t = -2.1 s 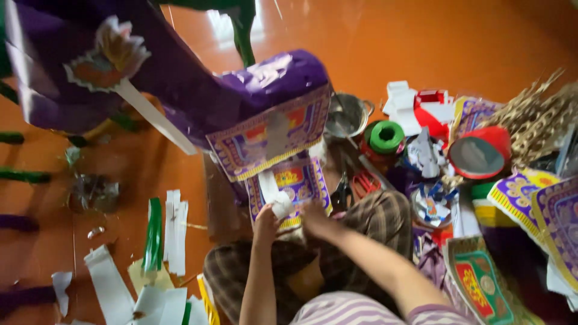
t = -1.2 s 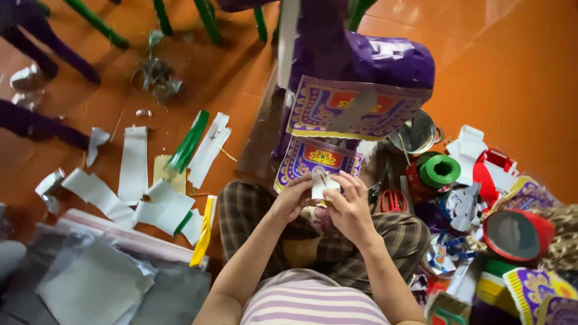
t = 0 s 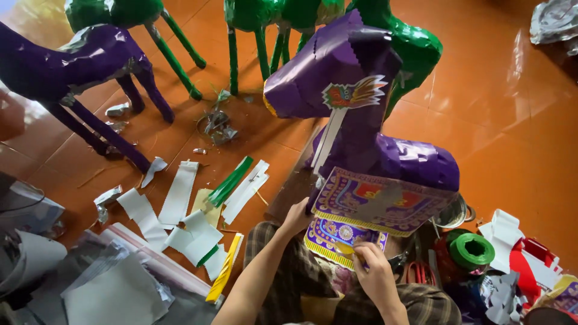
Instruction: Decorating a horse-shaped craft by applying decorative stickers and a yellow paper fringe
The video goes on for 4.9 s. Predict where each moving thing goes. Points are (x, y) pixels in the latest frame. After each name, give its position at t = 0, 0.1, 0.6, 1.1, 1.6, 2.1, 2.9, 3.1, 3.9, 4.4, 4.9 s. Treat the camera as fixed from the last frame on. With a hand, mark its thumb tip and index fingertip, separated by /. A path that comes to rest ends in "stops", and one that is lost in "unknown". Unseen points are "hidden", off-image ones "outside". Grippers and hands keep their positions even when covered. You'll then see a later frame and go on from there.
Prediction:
yellow serrated paper fringe with white back: (358, 253) (345, 250) (334, 250) (358, 185) (366, 150) (364, 139) (406, 13) (408, 17) (402, 38) (395, 35) (376, 56)
left hand: (316, 216)/(316, 204) (319, 216)/(314, 203) (318, 273)/(324, 259) (289, 200)/(285, 189) (287, 169)/(279, 136) (286, 159)/(289, 136) (325, 33)/(328, 13) (330, 35)/(334, 19) (333, 30)/(334, 27) (328, 29)/(327, 26) (327, 34)/(327, 29)
right hand: (354, 260)/(354, 252) (353, 258)/(354, 253) (352, 249)/(350, 244) (436, 187)/(437, 189) (448, 157)/(473, 116) (448, 140)/(449, 126) (500, 7)/outside (496, 11)/outside (470, 56)/(473, 44) (464, 47)/(466, 40) (421, 102)/(420, 94)

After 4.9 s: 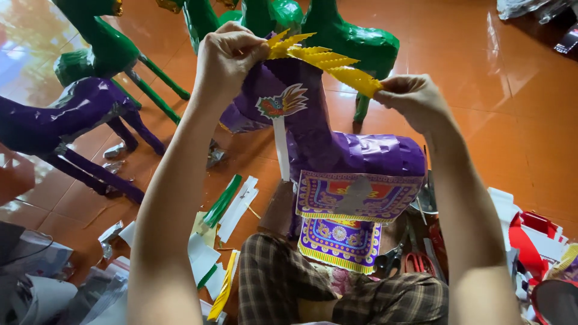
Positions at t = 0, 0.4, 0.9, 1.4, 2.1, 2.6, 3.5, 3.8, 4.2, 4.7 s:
yellow serrated paper fringe with white back: (323, 60) (319, 62) (323, 60) (323, 62) (322, 60) (314, 58) (304, 53) (309, 51) (321, 48) (320, 53)
left hand: (269, 48)/(268, 44) (266, 48)/(266, 45) (265, 50)/(265, 45) (263, 52)/(262, 47) (263, 49)/(261, 47) (263, 49)/(262, 46) (269, 44)/(267, 40) (265, 44)/(269, 33) (270, 46)/(269, 41) (258, 38)/(260, 26)
right hand: (378, 95)/(377, 87) (356, 110)/(354, 103) (347, 114)/(345, 109) (341, 116)/(339, 110) (327, 122)/(327, 112) (326, 122)/(327, 112) (330, 117)/(330, 109) (330, 120)/(328, 112) (334, 109)/(340, 92) (346, 129)/(354, 111)

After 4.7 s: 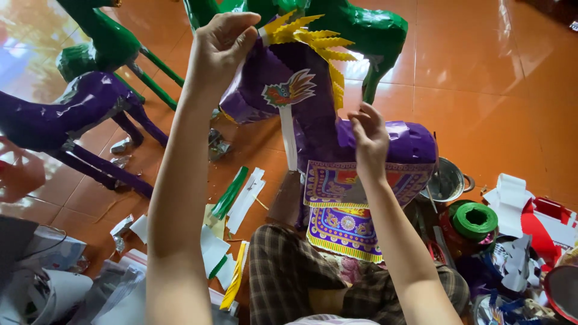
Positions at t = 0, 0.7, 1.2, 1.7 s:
purple paper horse with patterned saddle: (327, 140) (327, 140) (351, 158) (382, 147)
yellow serrated paper fringe with white back: (318, 42) (318, 42) (359, 75) hidden
left hand: (257, 33)/(258, 20) (215, 164)/(223, 151) (307, 222)/(313, 210) (327, 243)/(325, 225)
right hand: (351, 124)/(359, 105) (353, 273)/(351, 264) (291, 233)/(289, 225) (308, 149)/(321, 147)

